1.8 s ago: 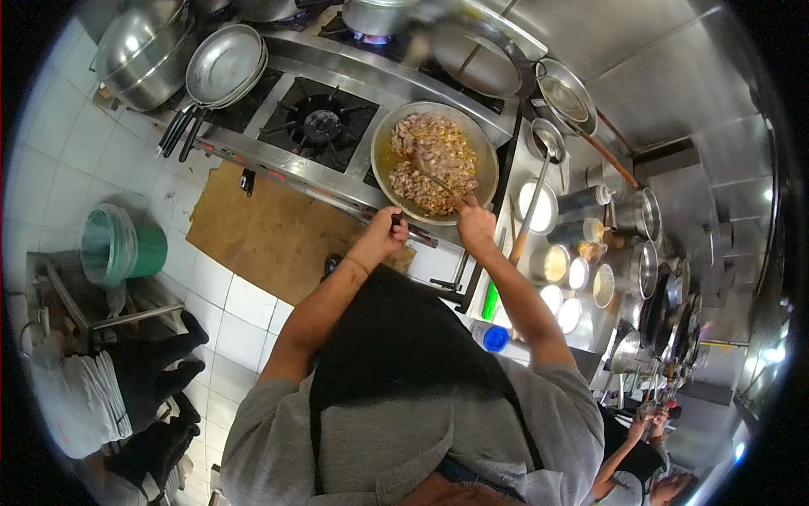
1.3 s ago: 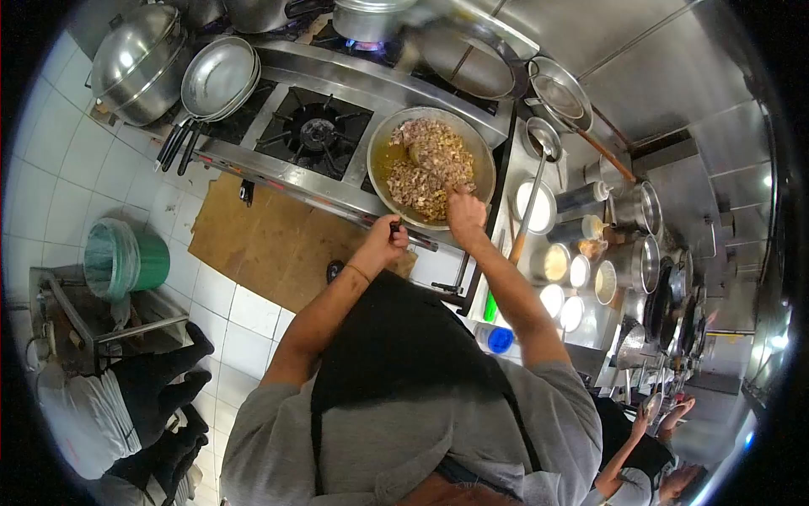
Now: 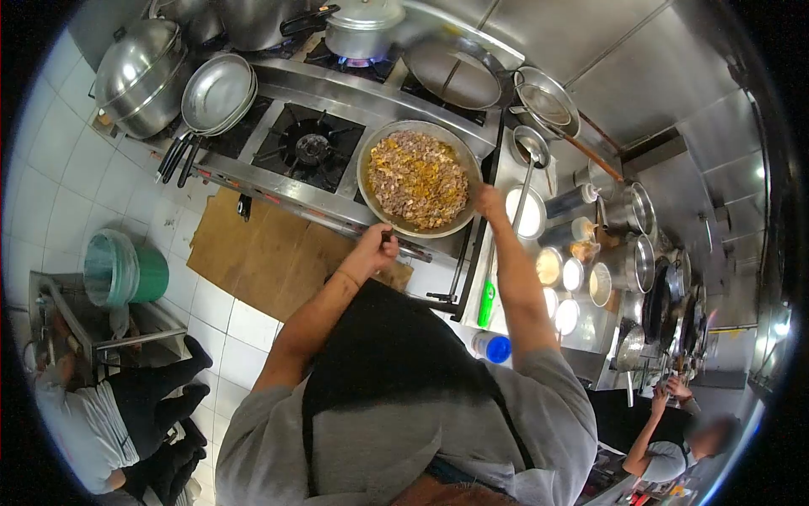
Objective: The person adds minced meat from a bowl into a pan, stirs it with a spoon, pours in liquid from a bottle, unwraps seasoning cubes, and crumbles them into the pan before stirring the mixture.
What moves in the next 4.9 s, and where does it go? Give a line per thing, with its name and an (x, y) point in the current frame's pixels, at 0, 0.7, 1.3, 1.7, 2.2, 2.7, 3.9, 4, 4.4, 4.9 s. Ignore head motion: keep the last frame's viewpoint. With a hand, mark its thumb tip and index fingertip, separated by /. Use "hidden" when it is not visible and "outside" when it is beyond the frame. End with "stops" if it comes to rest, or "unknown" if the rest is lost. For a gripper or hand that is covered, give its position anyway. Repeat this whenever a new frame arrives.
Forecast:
long metal stirring spoon: (465, 201) (457, 213) (459, 190) (441, 191) (456, 219) (469, 228) (403, 196) (398, 194) (420, 187) (448, 195)
right hand: (481, 193)/(479, 188) (456, 214)/(455, 216) (474, 216)/(473, 210) (447, 201)/(446, 198) (471, 236)/(466, 228) (500, 253)/(492, 236) (424, 219)/(427, 217) (417, 220)/(414, 206) (441, 222)/(438, 198) (467, 219)/(466, 203)

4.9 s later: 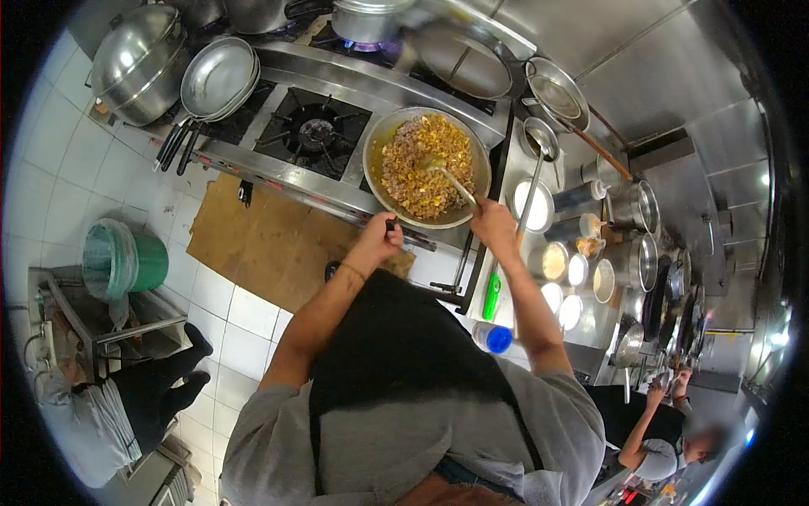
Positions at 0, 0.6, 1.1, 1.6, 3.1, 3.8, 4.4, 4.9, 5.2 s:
long metal stirring spoon: (459, 187) (481, 170) (475, 179) (461, 206) (465, 191) (478, 162) (485, 158) (484, 175) (487, 181)
right hand: (477, 212)/(476, 195) (507, 190)/(503, 184) (487, 202)/(487, 194) (467, 209)/(464, 213) (473, 203)/(472, 195) (491, 177)/(487, 171) (509, 180)/(496, 164) (497, 190)/(488, 178) (491, 187)/(489, 181)

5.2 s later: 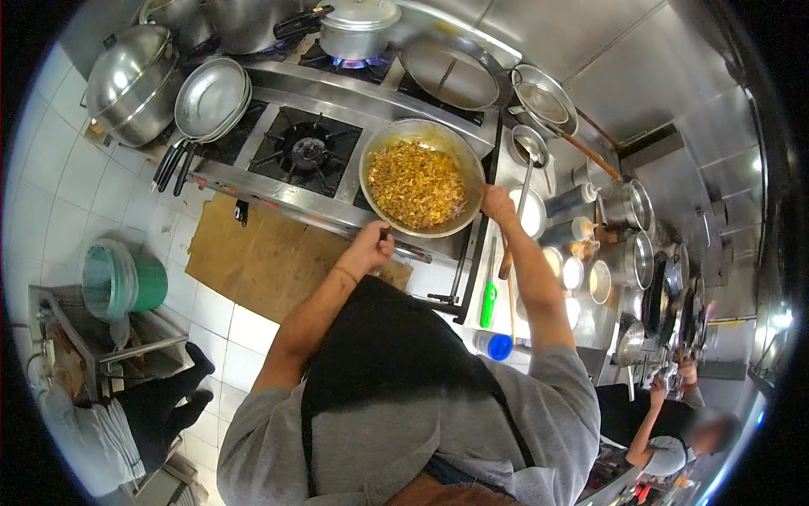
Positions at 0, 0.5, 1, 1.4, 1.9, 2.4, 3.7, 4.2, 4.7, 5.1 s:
long metal stirring spoon: (478, 191) (462, 195) (477, 212) (452, 204) (437, 226) (403, 216) (438, 199) (425, 189) (414, 178) (474, 190)
right hand: (482, 197)/(480, 191) (472, 202)/(464, 199) (505, 243)/(494, 225) (464, 230)/(461, 212) (447, 251)/(444, 234) (427, 247)/(425, 235) (456, 229)/(450, 214) (440, 209)/(435, 200) (426, 200)/(427, 195) (488, 215)/(489, 202)

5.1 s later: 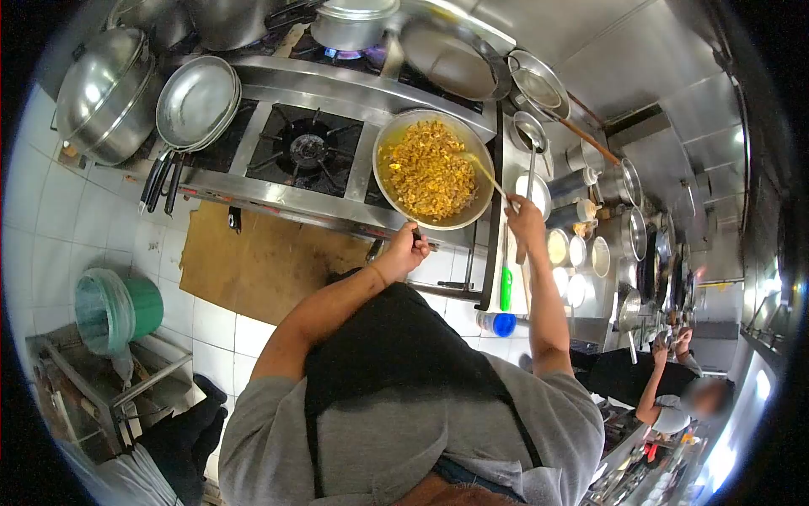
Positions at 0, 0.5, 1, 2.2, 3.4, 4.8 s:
long metal stirring spoon: (494, 183) (488, 183) (461, 217) (464, 200) (470, 160) (483, 214)
right hand: (509, 207)/(508, 194) (499, 200)/(494, 196) (461, 216)/(459, 219) (469, 201)/(466, 208) (492, 179)/(491, 176) (484, 219)/(485, 222)

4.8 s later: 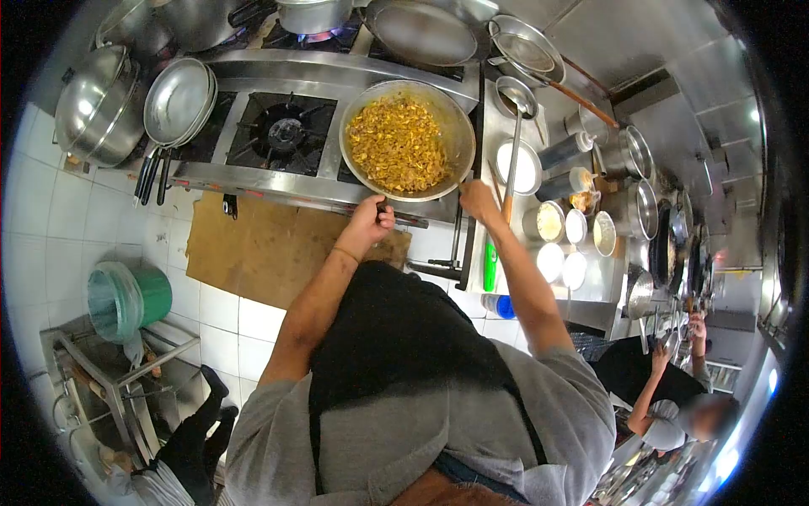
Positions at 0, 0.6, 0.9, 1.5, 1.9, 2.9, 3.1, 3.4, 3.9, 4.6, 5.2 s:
long metal stirring spoon: (460, 185) (453, 165) (436, 153) (443, 195) (445, 169) (460, 189) (448, 201) (463, 177) (439, 192) stops
left hand: (382, 194)/(388, 205) (381, 198)/(383, 205) (381, 194)/(387, 204) (378, 197)/(387, 209) (377, 197)/(387, 211) (312, 260)/(322, 263) (306, 269)/(315, 271) (307, 253)/(313, 256) (316, 262)/(320, 268) (316, 312)/(317, 318) (320, 339)/(321, 343)
right hand: (460, 190)/(463, 194) (456, 172)/(452, 167) (463, 189)/(455, 167) (473, 225)/(462, 208) (471, 204)/(464, 183) (472, 219)/(472, 198) (471, 226)/(468, 210) (479, 219)/(477, 201) (460, 228)/(464, 216) (547, 141)/(577, 162) (558, 138)/(577, 144)

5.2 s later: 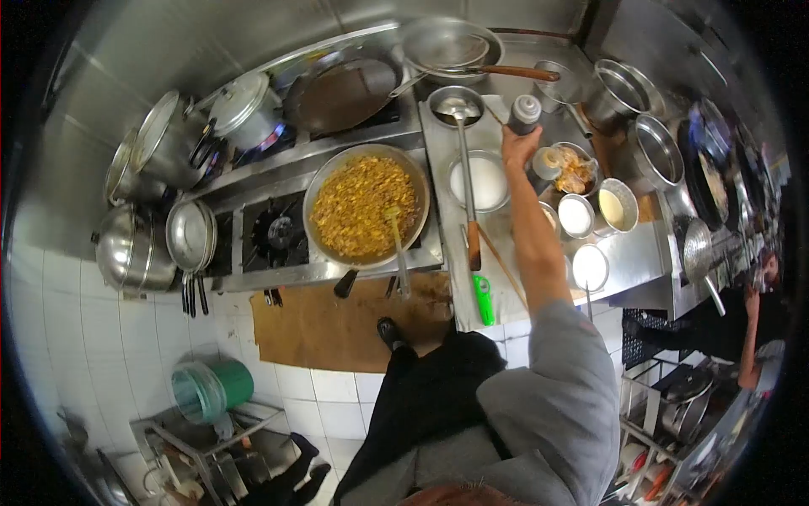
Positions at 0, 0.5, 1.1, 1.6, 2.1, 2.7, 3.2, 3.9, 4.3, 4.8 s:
squeeze bottle of dark sauce: (522, 123) (418, 198) (397, 229) (432, 229) (404, 231) (455, 236) (471, 207) (522, 127) (512, 131) (512, 131)
left hand: (359, 396)/(362, 400) (345, 381)/(350, 378) (346, 386)/(348, 384) (345, 378)/(348, 377) (344, 378)/(347, 378) (346, 379)/(348, 379) (346, 370)/(350, 375) (357, 387)/(359, 394) (351, 383)/(349, 389) (323, 291)/(335, 296)
right hand: (506, 126)/(532, 121) (406, 211)/(419, 173) (410, 244)/(406, 224) (444, 242)/(434, 218) (422, 239)/(410, 214) (467, 249)/(458, 221) (456, 210)/(480, 177) (507, 122)/(539, 122) (486, 144)/(509, 141) (432, 244)/(428, 231)

